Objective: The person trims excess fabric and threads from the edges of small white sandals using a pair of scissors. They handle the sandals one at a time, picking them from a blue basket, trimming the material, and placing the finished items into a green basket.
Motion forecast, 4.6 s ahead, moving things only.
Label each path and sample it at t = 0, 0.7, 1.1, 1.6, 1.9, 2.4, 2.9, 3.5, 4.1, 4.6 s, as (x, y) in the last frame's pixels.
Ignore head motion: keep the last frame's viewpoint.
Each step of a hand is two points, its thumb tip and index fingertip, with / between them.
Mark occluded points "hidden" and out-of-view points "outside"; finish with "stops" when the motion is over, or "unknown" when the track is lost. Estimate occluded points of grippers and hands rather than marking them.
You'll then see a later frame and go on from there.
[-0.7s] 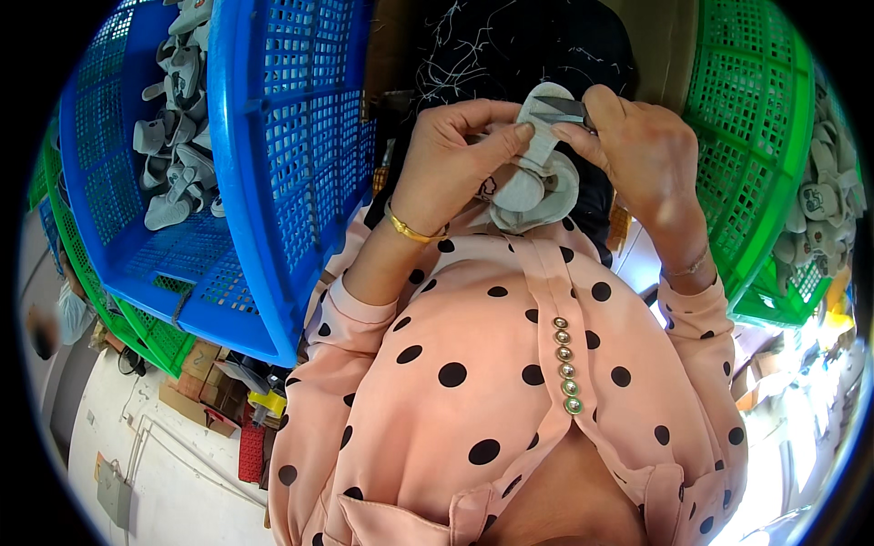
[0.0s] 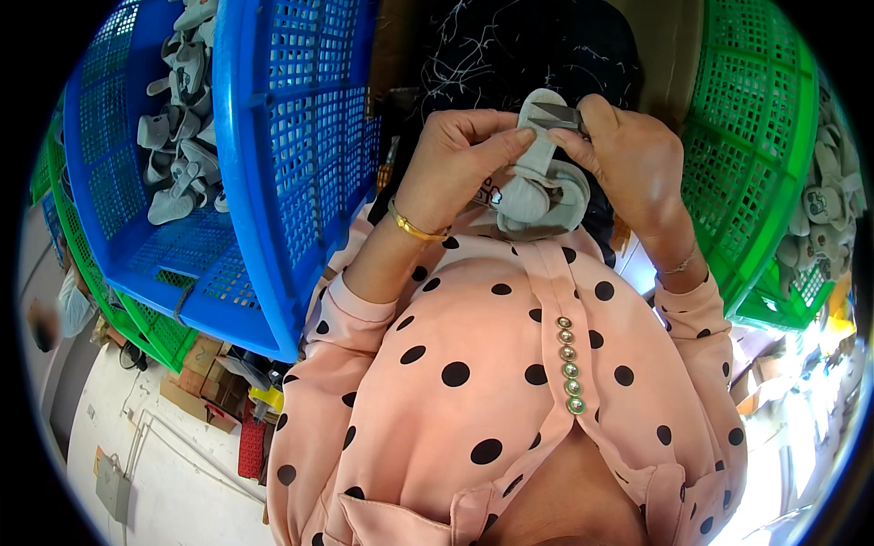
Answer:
small white sandal: (539, 177) (542, 181) (540, 180) (542, 182) (543, 181) (534, 172) (543, 168) (533, 183) (556, 150) (546, 183)
small metal scissors: (563, 117) (566, 123) (582, 116) (564, 125) (580, 126) (590, 104) (607, 97) (608, 86) (620, 160) (594, 151)
left hand: (531, 135)/(538, 126) (536, 139)/(543, 134) (533, 139)/(539, 132) (533, 143)/(543, 135) (534, 149)/(536, 136) (475, 85)/(485, 78) (499, 86)/(510, 82) (530, 123)/(524, 126) (468, 169)/(470, 151) (530, 142)/(540, 127)
right hand: (548, 133)/(600, 134) (552, 139)/(600, 137) (561, 127)/(602, 131) (558, 138)/(602, 137) (568, 127)/(599, 132) (562, 116)/(551, 125) (576, 101)/(558, 117) (595, 98)/(605, 85) (588, 148)/(597, 146) (575, 160)/(575, 141)

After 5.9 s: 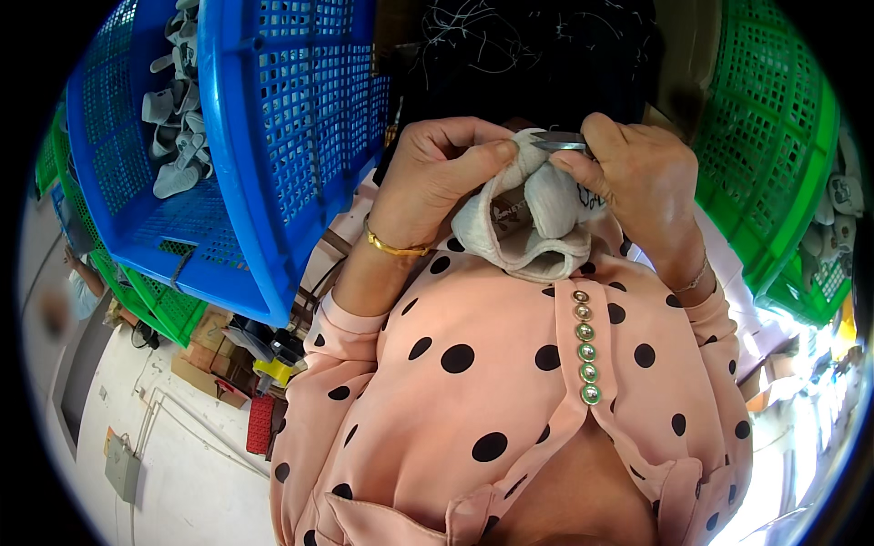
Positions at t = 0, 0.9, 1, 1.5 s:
small white sandal: (530, 205) (531, 205) (531, 205) (537, 188)
small metal scissors: (565, 142) (580, 118) (593, 105) (577, 101)
left hand: (506, 150)/(518, 141) (508, 153)/(519, 142) (508, 152)/(520, 143) (503, 135)/(508, 121)
right hand: (551, 160)/(602, 157) (566, 143)/(595, 139) (567, 140)/(593, 134) (573, 119)/(589, 104)

